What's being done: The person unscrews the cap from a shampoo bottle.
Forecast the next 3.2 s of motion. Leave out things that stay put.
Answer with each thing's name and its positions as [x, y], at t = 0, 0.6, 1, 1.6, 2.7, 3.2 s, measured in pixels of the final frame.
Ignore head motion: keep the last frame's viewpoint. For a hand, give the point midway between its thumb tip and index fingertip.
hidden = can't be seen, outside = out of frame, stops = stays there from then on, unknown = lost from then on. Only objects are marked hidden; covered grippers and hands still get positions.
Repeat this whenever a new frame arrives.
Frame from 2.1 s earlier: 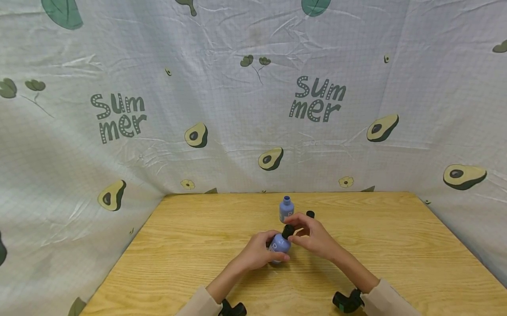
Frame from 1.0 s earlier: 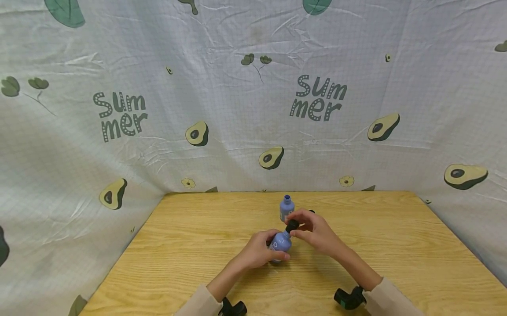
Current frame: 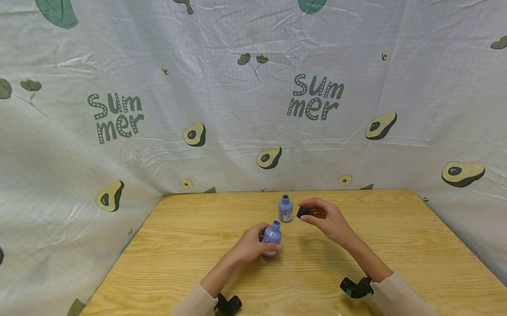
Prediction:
blue shampoo bottle: [272, 240] [247, 218] [244, 211] stops
black bottle cap: [303, 212] [307, 209] [307, 209] [306, 211] [263, 213] [259, 210]
left hand: [275, 238] [248, 212] [243, 206] [244, 208] [241, 210] [240, 211]
right hand: [297, 211] [300, 208] [302, 208] [298, 210] [256, 212] [252, 207]

